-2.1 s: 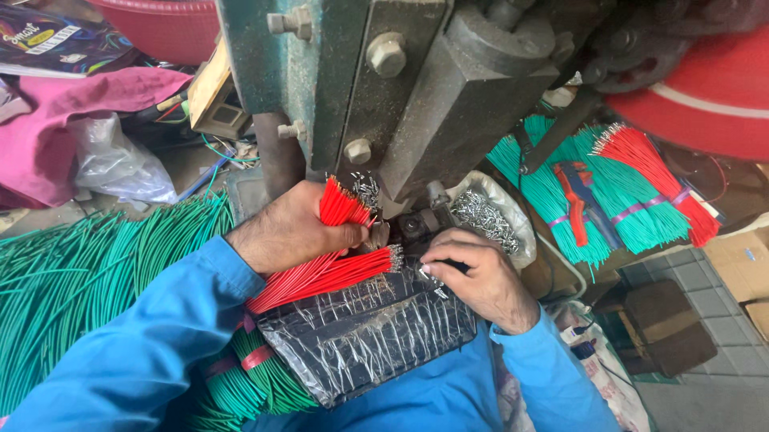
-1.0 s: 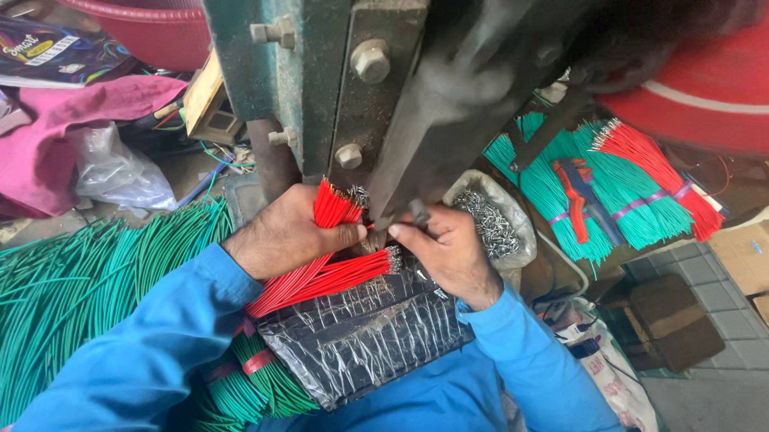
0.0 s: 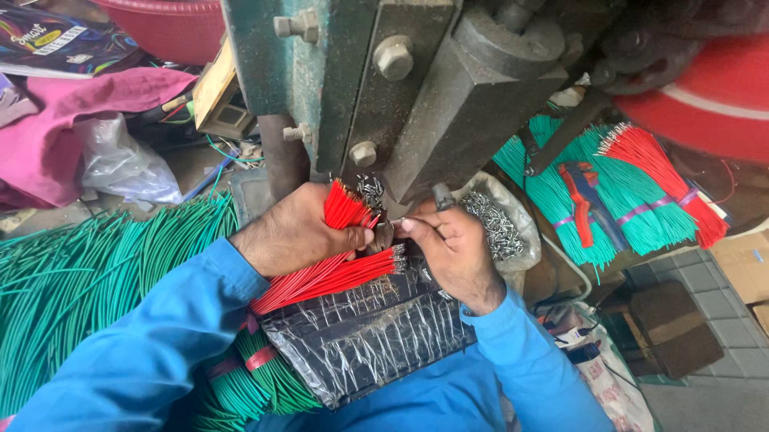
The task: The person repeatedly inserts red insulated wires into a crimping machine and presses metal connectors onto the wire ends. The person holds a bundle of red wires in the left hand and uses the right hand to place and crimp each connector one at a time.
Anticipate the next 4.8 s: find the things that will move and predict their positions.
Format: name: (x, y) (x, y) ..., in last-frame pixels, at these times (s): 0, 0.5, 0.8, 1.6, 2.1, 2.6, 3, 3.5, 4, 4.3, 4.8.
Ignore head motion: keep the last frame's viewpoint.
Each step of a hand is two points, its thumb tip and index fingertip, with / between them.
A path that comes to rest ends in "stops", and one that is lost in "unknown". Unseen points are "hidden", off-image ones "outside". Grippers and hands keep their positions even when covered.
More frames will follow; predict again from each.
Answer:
small metal connector: (395, 222) (397, 237) (398, 247) hidden hidden hidden hidden hidden hidden hidden hidden
small metal connector: hidden hidden hidden (430, 234) (387, 223) (394, 235) hidden hidden hidden hidden hidden
right hand: (410, 225)/(403, 219) (399, 226)/(398, 225) (415, 251)/(405, 242) (439, 236)/(433, 227) (399, 227)/(395, 223) (421, 249)/(413, 238) (435, 253)/(431, 247) (400, 225)/(395, 221) (397, 229)/(391, 223) (427, 257)/(419, 248) (434, 238)/(429, 233)

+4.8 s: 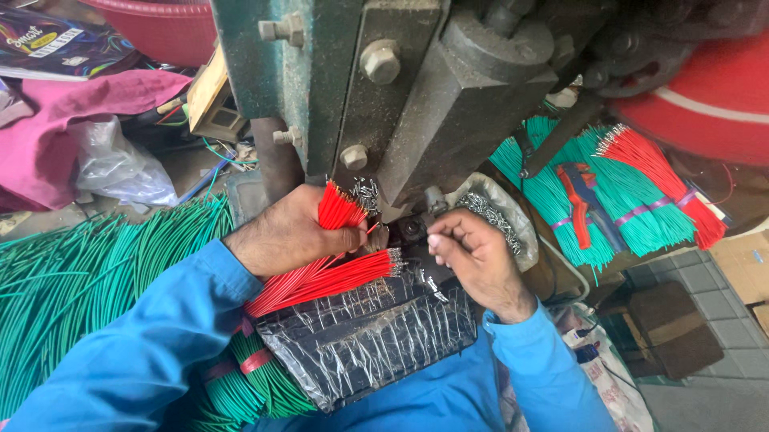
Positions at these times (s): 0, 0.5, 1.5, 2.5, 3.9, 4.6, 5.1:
small metal connector: (430, 235) (382, 226) hidden hidden hidden hidden hidden
small metal connector: hidden hidden hidden hidden (390, 224) (390, 234) (390, 241)
left hand: (359, 244)/(364, 242) (358, 237)/(360, 233) (370, 256)/(367, 247) (357, 236)/(361, 231) stops
right hand: (432, 240)/(426, 234) (394, 229)/(387, 227) (425, 276)/(423, 265) (396, 228)/(396, 229) (403, 229)/(398, 223) (398, 231)/(395, 228) (427, 258)/(422, 250)

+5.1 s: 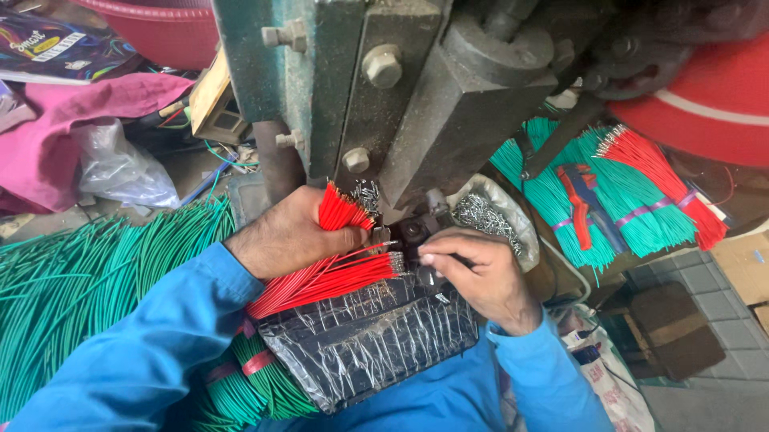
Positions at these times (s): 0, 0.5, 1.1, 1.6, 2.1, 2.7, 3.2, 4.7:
small metal connector: hidden hidden (383, 227) (394, 250) hidden hidden hidden hidden
right hand: (428, 260)/(423, 252) (435, 259)/(436, 253) (396, 230)/(392, 226) (411, 251)/(404, 245) (439, 279)/(439, 270) (404, 227)/(398, 225) (398, 229)/(392, 230) (396, 230)/(393, 230)

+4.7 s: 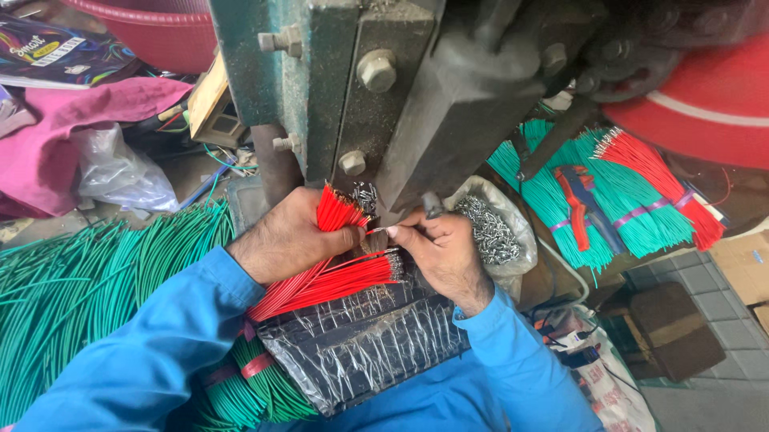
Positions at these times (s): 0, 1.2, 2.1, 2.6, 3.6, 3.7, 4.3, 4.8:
small metal connector: hidden (432, 286) (392, 229) (380, 230) hidden hidden hidden hidden
small metal connector: hidden hidden hidden hidden hidden (426, 270) (393, 228) hidden
right hand: (394, 232)/(392, 232) (454, 283)/(444, 278) (406, 235)/(399, 227) (394, 233)/(390, 229) (436, 269)/(437, 256) (432, 268)/(434, 256) (405, 232)/(399, 227) (395, 232)/(394, 231)

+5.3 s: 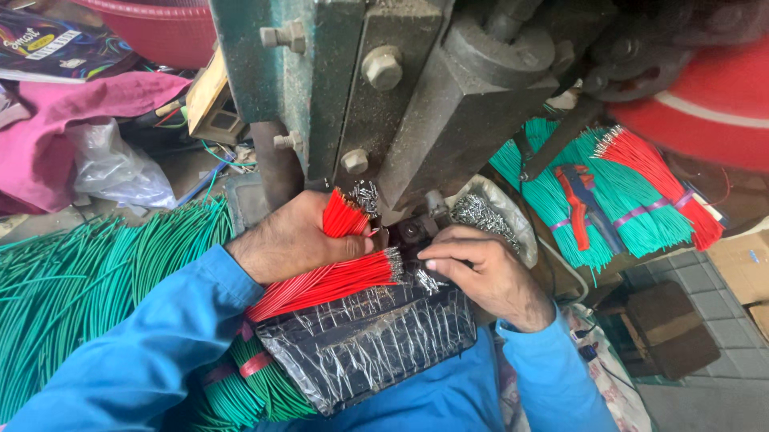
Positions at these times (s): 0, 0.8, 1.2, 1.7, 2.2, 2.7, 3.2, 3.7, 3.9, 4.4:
small metal connector: hidden (416, 223) (383, 229) (390, 244) hidden hidden hidden hidden hidden hidden
small metal connector: hidden hidden hidden hidden hidden hidden hidden hidden (421, 261) (393, 227)
left hand: (368, 251)/(364, 242) (362, 243)/(364, 239) (359, 237)/(363, 235) (364, 246)/(359, 241) (364, 247)/(364, 243) (358, 237)/(363, 234) (358, 238)/(363, 233) (368, 245)/(360, 243) (365, 242)/(367, 238) (359, 239)/(364, 238)
right hand: (429, 267)/(421, 257) (426, 231)/(416, 225) (396, 231)/(390, 228) (408, 245)/(401, 236) (438, 241)/(432, 236) (400, 227)/(395, 224) (395, 230)/(391, 229) (421, 253)/(415, 243) (428, 263)/(427, 251) (408, 233)/(403, 225)

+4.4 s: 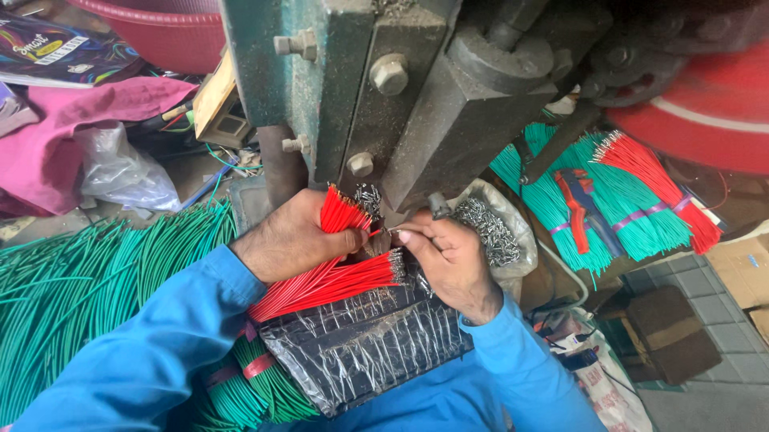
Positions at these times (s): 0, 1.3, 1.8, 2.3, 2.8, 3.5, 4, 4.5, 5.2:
small metal connector: hidden (430, 283) (396, 229) (385, 231) hidden hidden hidden hidden hidden
right hand: (409, 237)/(404, 229) (437, 286)/(442, 279) (412, 234)/(404, 228) (399, 234)/(395, 234) (421, 259)/(414, 250) (423, 236)/(416, 228) (398, 234)/(394, 230) (425, 266)/(418, 256) (433, 255)/(432, 235)

